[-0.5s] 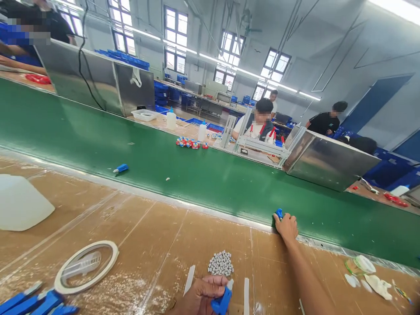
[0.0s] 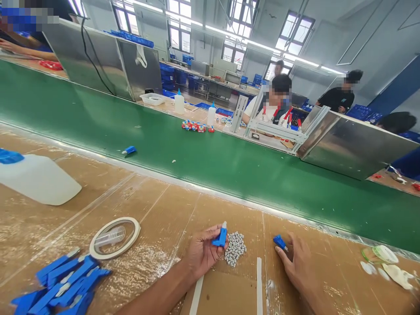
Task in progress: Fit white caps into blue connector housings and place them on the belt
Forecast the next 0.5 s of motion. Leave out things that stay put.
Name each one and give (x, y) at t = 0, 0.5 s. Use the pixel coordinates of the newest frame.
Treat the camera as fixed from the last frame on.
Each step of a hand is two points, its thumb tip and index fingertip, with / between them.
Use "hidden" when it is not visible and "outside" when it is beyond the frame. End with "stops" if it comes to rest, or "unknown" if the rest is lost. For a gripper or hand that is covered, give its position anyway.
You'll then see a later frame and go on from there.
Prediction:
right hand: (282, 247)/(284, 238) (248, 248)/(244, 254)

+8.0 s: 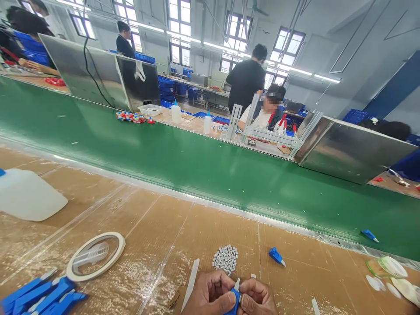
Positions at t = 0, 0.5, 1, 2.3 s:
blue connector housing: (234, 299) (225, 252) (207, 187) (207, 187)
blue connector housing: (276, 255) (276, 255) (276, 255) (221, 270)
left hand: (234, 296)/(231, 297) (227, 238)/(222, 244) (233, 205)/(231, 200) (232, 267)/(223, 263)

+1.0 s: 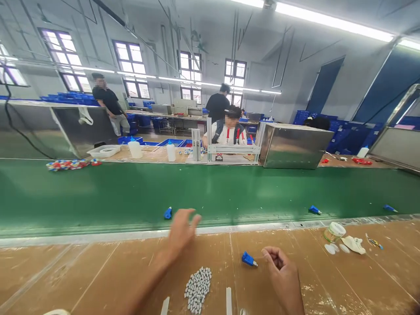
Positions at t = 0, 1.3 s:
blue connector housing: (249, 259) (187, 290)
left hand: (198, 222)/(198, 218) (194, 282)/(191, 283)
right hand: (261, 253)/(260, 257) outside

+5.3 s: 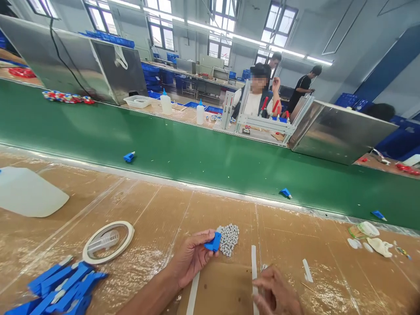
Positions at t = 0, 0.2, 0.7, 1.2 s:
blue connector housing: (213, 242) (214, 237) (207, 224) (211, 227)
blue connector housing: (285, 193) (285, 193) (268, 217) (267, 222)
left hand: (219, 236)/(217, 236) (217, 232)/(216, 233) (210, 219)/(208, 220) (214, 221)/(213, 224)
right hand: (260, 271)/(256, 272) (277, 214)/(277, 209) (272, 216)/(270, 216) (242, 227)/(238, 236)

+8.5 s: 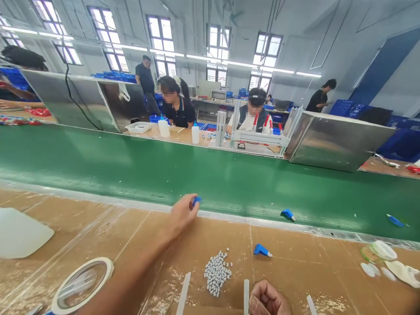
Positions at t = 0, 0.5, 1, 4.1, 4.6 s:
blue connector housing: (196, 201) (182, 200) stops
blue connector housing: (287, 214) (289, 221) (241, 224) outside outside
left hand: (196, 208)/(197, 204) (282, 227)/(289, 217) (246, 224)/(245, 224) outside outside

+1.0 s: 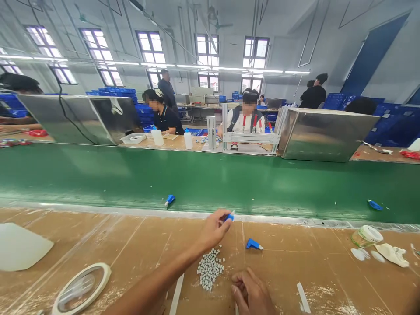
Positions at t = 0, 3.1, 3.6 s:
blue connector housing: (228, 217) outside outside
left hand: (235, 217)/(236, 218) outside (195, 307)/outside

